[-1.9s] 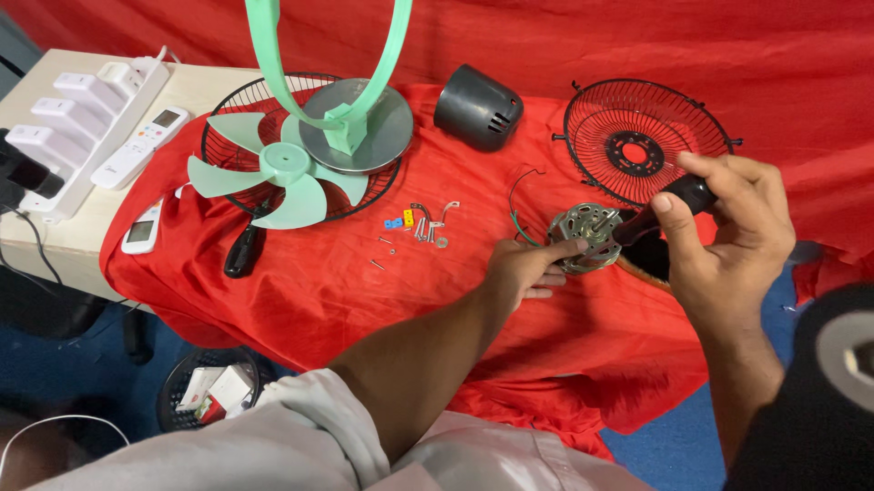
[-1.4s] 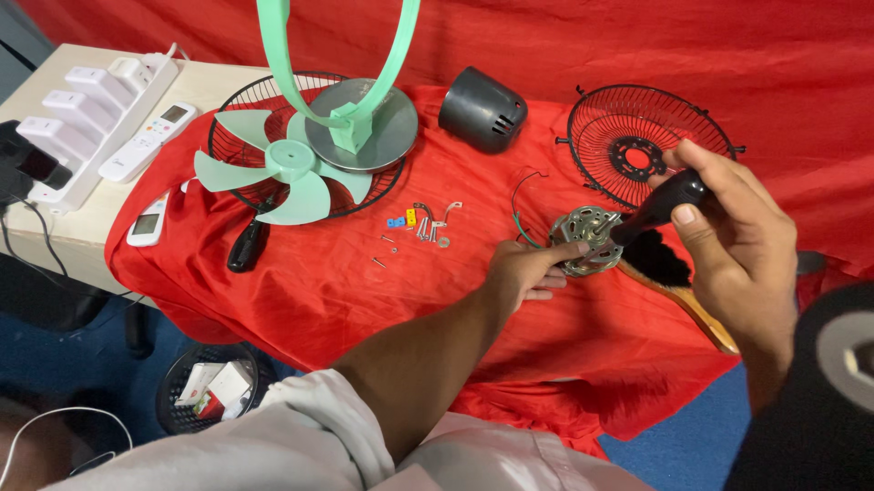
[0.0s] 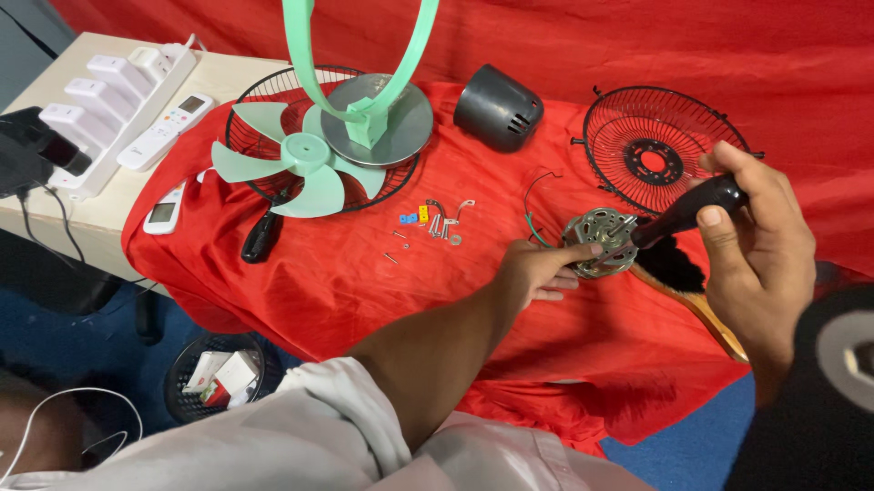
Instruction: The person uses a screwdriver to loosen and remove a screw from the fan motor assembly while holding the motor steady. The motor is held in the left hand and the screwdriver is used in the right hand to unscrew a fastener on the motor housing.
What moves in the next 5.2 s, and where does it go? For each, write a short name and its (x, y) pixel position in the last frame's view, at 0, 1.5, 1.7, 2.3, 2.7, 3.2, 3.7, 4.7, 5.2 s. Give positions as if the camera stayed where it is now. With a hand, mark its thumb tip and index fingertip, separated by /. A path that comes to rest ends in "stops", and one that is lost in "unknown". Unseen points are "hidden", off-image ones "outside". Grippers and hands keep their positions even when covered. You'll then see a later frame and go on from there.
black-handled screwdriver: (675, 220) (658, 226) (654, 220) (660, 213) (662, 215) (657, 218) (663, 211) (659, 225) (655, 222)
right hand: (704, 206)/(724, 148) (661, 221)/(684, 175) (678, 221)/(695, 165) (687, 207)/(705, 151) (683, 205)/(701, 149) (670, 215)/(685, 167) (679, 200)/(694, 143) (667, 203)/(694, 161) (669, 199)/(689, 154)

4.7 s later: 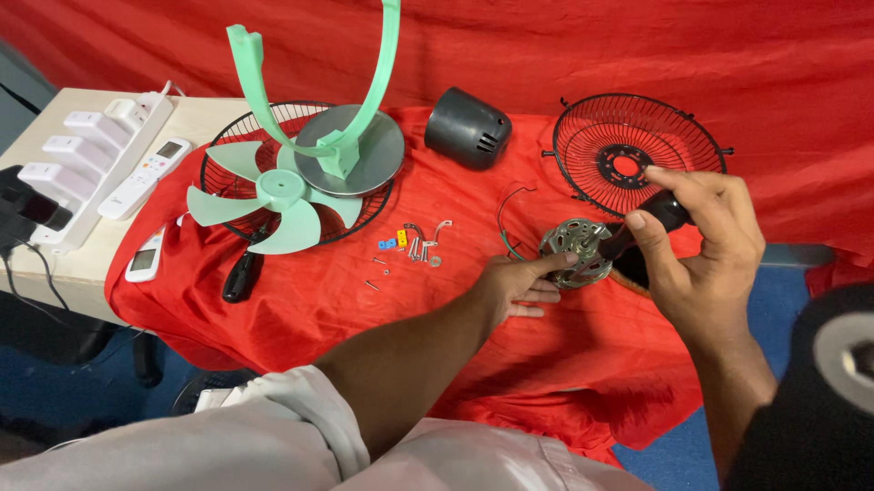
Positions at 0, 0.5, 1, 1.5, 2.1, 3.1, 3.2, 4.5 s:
right hand: (635, 211)/(656, 169) (635, 208)/(650, 163) (648, 207)/(652, 159) (648, 199)/(649, 158) (643, 205)/(640, 167) (646, 193)/(651, 164) (643, 195)/(652, 169) (639, 205)/(651, 166)

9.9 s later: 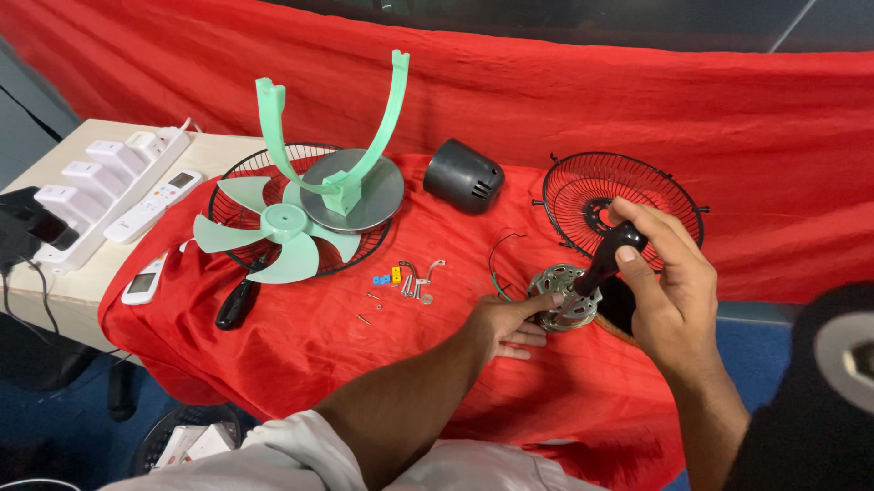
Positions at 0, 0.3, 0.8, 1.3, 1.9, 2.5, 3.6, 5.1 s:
right hand: (622, 251)/(620, 205) (606, 250)/(618, 216) (619, 252)/(622, 211) (628, 257)/(625, 214) (631, 258)/(619, 214) (634, 266)/(618, 219) (613, 256)/(617, 222) (621, 259)/(621, 219)

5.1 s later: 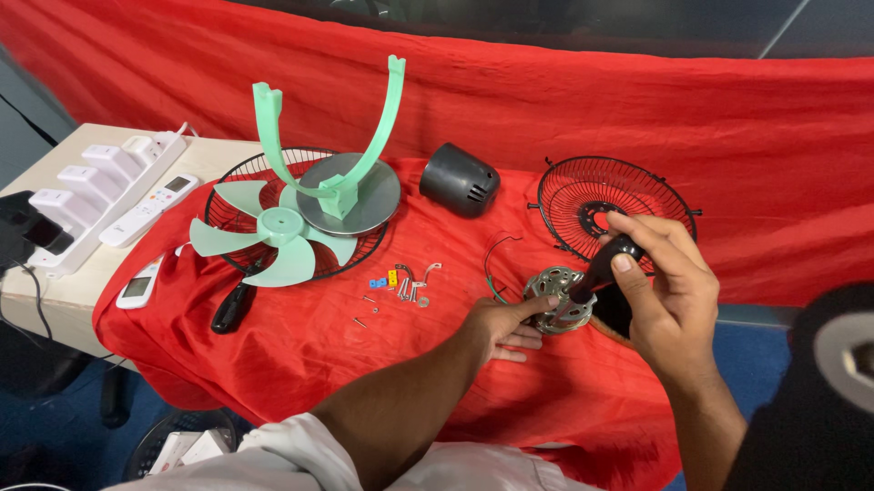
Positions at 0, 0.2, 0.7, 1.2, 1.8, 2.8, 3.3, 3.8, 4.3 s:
right hand: (615, 260)/(614, 220) (596, 260)/(607, 227) (606, 256)/(609, 220) (623, 259)/(617, 217) (615, 256)/(609, 213) (594, 259)/(606, 219) (612, 259)/(614, 211) (620, 267)/(626, 219) (616, 266)/(623, 221)

